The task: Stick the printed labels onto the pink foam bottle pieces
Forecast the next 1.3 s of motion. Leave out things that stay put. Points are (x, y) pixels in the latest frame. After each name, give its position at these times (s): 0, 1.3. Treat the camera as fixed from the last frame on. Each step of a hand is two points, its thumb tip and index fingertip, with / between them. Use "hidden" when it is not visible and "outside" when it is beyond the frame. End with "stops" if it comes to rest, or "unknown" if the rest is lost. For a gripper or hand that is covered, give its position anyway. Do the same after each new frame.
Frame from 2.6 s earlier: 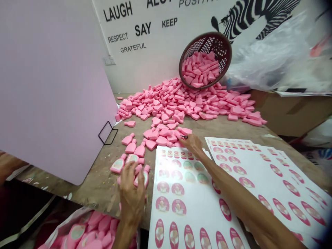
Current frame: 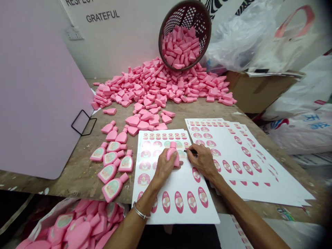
thin black label-picking tool: (191, 151) (198, 158)
left hand: (179, 150)/(177, 152) (158, 148)/(177, 153)

